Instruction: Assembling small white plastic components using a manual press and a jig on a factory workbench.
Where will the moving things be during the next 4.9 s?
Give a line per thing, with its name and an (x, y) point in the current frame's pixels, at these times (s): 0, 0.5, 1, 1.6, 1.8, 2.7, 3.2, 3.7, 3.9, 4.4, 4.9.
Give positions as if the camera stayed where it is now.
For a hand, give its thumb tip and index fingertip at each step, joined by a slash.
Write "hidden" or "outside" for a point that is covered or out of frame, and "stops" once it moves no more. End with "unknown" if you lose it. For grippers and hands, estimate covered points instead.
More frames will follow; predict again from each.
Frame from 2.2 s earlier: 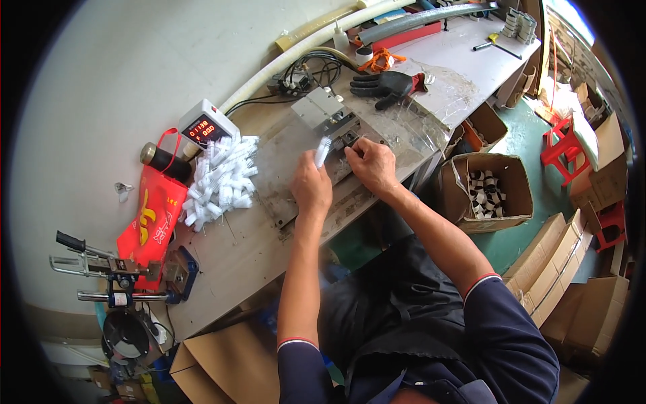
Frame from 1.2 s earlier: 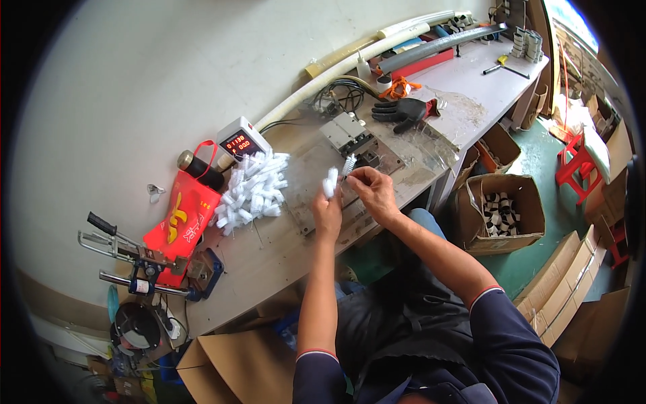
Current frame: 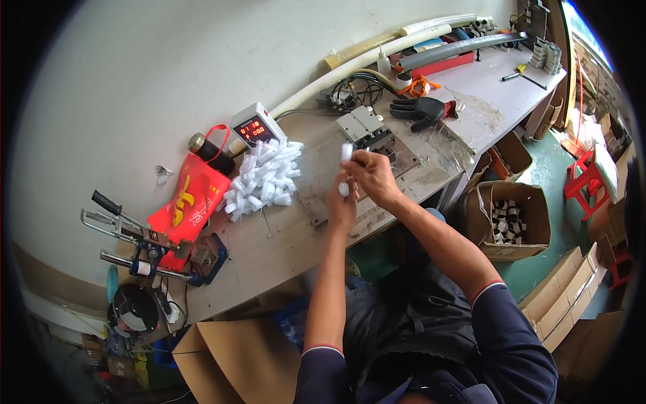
bunch of small white brushes: (344, 188) (325, 188) (332, 187) (340, 184) (340, 182) (369, 179) (370, 154) (374, 156) (355, 151) stops
small white wire brush: (347, 153) (329, 157) (338, 155) (339, 154) (333, 157) (371, 157) hidden hidden hidden hidden hidden
small white wire brush: hidden (383, 167) (380, 160) (382, 158) (385, 157) (381, 160) (374, 169) (367, 179) (366, 159) hidden hidden
small white wire brush: hidden hidden hidden hidden hidden hidden (367, 178) (386, 154) (394, 145) (383, 165) (381, 160)
left hand: (353, 182)/(353, 172) (333, 177)/(337, 174) (338, 176)/(343, 174) (339, 176)/(344, 174) (334, 179)/(337, 175) (355, 173)/(356, 170) (358, 172)/(359, 166) (360, 173)/(359, 168) (346, 172)/(345, 168) (343, 176)/(341, 173) (342, 173)/(341, 172)
right hand: (348, 163)/(349, 167) (390, 177)/(394, 179) (387, 168)/(392, 172) (388, 164)/(393, 168) (390, 162)/(396, 167) (387, 163)/(392, 167) (372, 182)/(372, 178) (373, 165)/(371, 170) (392, 156)/(391, 163) (391, 177)/(394, 179) (388, 171)/(391, 172)

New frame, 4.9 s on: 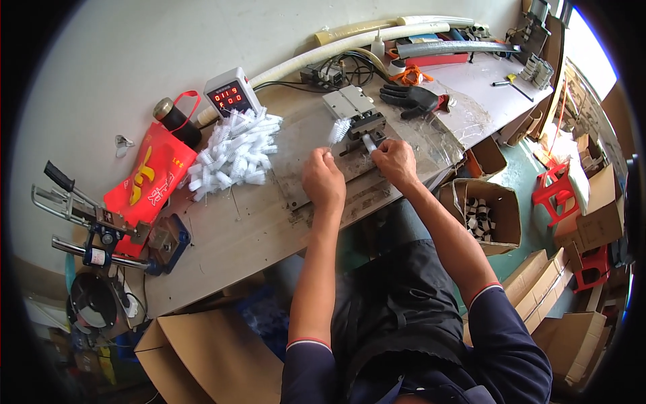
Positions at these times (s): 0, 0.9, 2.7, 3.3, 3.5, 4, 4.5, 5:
bunch of small white brushes: (339, 130) (365, 140) (148, 316) (194, 369) hidden hidden hidden hidden
left hand: (328, 152)/(326, 151) (347, 153)/(346, 151) (177, 329)/(179, 322) (186, 383)/(183, 384) (189, 373)/(182, 372) (236, 245)/(223, 232) (242, 180)/(228, 163) (208, 174)/(201, 174)
right hand: (377, 155)/(379, 157) (373, 150)/(376, 153) (371, 142)/(373, 145) (375, 139)/(379, 146) (364, 143)/(369, 146) (372, 148)/(375, 151) stops

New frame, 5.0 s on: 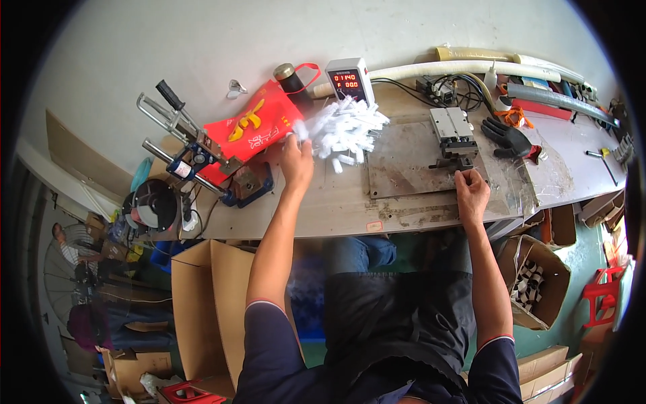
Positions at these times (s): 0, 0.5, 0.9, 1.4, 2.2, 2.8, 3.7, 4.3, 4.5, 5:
small white wire brush: (300, 130) (284, 133) (284, 138) (358, 166) (401, 181) (452, 180) (459, 169) (462, 170) (463, 171) (456, 167)
left hand: (308, 142)/(302, 139) (294, 143)/(279, 130) (296, 142)/(295, 140) (352, 155)/(355, 149) (337, 197)/(335, 197) (354, 176)/(349, 166) (360, 181)/(354, 168) (359, 183)/(354, 171) (361, 182)/(356, 171) (400, 182)/(396, 174)
right hand: (458, 172)/(461, 177) (470, 171)/(471, 176) (460, 166)/(464, 173) (382, 165)/(374, 148) (416, 187)/(419, 188) (455, 194)/(459, 197) (463, 181)/(466, 185) (467, 181)/(470, 186) (466, 180)/(469, 187) (464, 174)/(466, 180)

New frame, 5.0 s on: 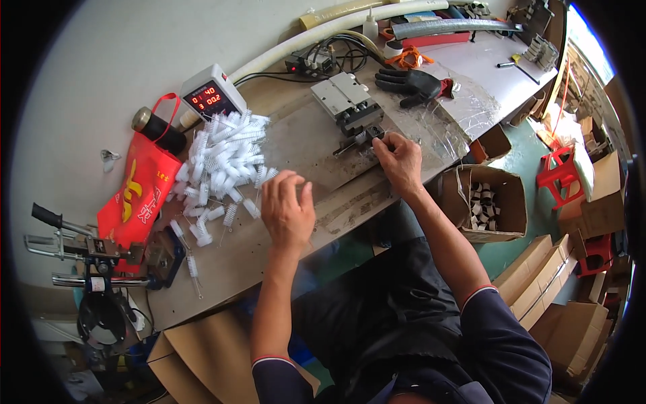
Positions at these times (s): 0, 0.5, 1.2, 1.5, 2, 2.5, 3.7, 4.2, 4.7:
small white wire brush: (364, 138) (356, 139) (365, 143) (367, 144) (263, 210) (186, 265) (154, 246) (155, 247) (155, 251)
manual press lever with black grip: (47, 215) (47, 215) (47, 215) (47, 215) hidden hidden (99, 176) (106, 173) (111, 170)
left hand: (309, 186)/(300, 180) (338, 157)/(336, 153) (349, 167)/(348, 163) (349, 173)/(349, 170) (357, 167)/(352, 166) (192, 274)/(191, 271) (159, 251)/(158, 251) stops
right hand: (377, 142)/(382, 147) (378, 139)/(379, 147) (375, 141)/(373, 146) (377, 135)/(377, 147) (357, 143)/(355, 147) (264, 227)/(260, 215) (46, 205)/(57, 188) (28, 202)/(40, 180) (103, 157)/(112, 152)

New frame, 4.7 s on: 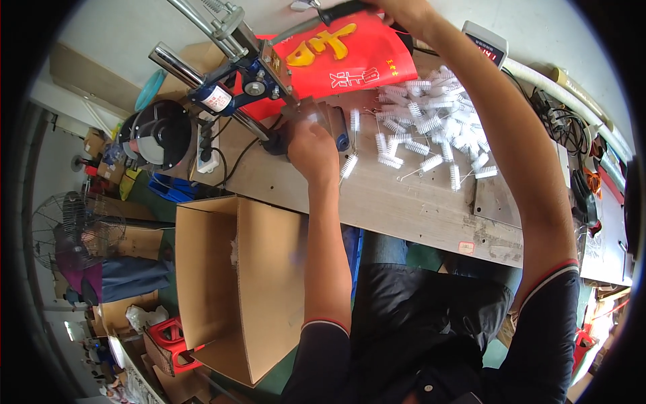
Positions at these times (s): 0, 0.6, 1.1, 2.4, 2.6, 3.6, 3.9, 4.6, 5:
small white wire brush: (313, 118) (318, 115) (315, 115) (314, 163) (334, 169) (476, 225) (502, 192) (510, 191) (509, 190)
small white wire brush: (349, 166) (349, 166) (349, 166) (349, 166) (349, 166) (497, 206) (546, 223) (552, 216) (552, 215)
manual press lever with black grip: (346, 9) (359, 47) (353, 56) outside stops
left hand: (313, 124)/(312, 125) (320, 120)/(321, 120) (318, 122)/(319, 124) (323, 166)/(321, 164) (341, 170)/(330, 166) (488, 233)/(483, 229) (512, 199)/(507, 195) (518, 194)/(510, 188) (517, 193)/(509, 187)
right hand: outside (372, 45)/(375, 54) (367, 53)/(370, 64) (442, 216)/(440, 211) (446, 214)/(444, 211) (502, 228)/(495, 233) (541, 235)/(535, 239) (546, 226)/(544, 228) (546, 225)/(544, 227)

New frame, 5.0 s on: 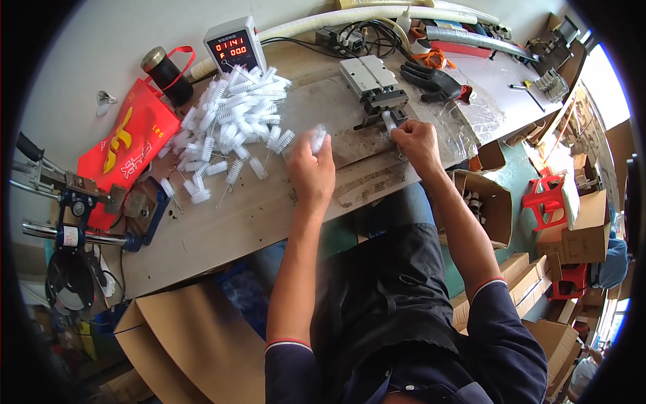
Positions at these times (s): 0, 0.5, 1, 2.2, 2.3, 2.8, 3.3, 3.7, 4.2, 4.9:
small white wire brush: (318, 138) (321, 142) (361, 125) (351, 154) (343, 155) (354, 148) (270, 158) (251, 151) (343, 154) (320, 125)
small white wire brush: (389, 120) (385, 118) (376, 117) (362, 139) (351, 137) (347, 139) (269, 142) hidden hidden hidden
small white wire brush: hidden hidden hidden hidden hidden hidden hidden hidden (370, 130) (384, 126)
left hand: (327, 135)/(319, 135) (332, 135)/(321, 138) (357, 132)/(357, 122) (356, 153)/(359, 144) (349, 153)/(350, 144) (367, 147)/(360, 136) (269, 162)/(261, 156) (257, 152)/(247, 143) (368, 154)/(358, 153) (333, 122)/(325, 122)
right hand: (396, 133)/(397, 137) (398, 131)/(398, 135) (393, 126)/(394, 133) (389, 126)/(383, 129) (377, 128)/(372, 132) (379, 129)/(370, 131) (391, 130)/(386, 135) (391, 131)/(387, 136) (371, 149)/(366, 156) (393, 138)/(394, 141)

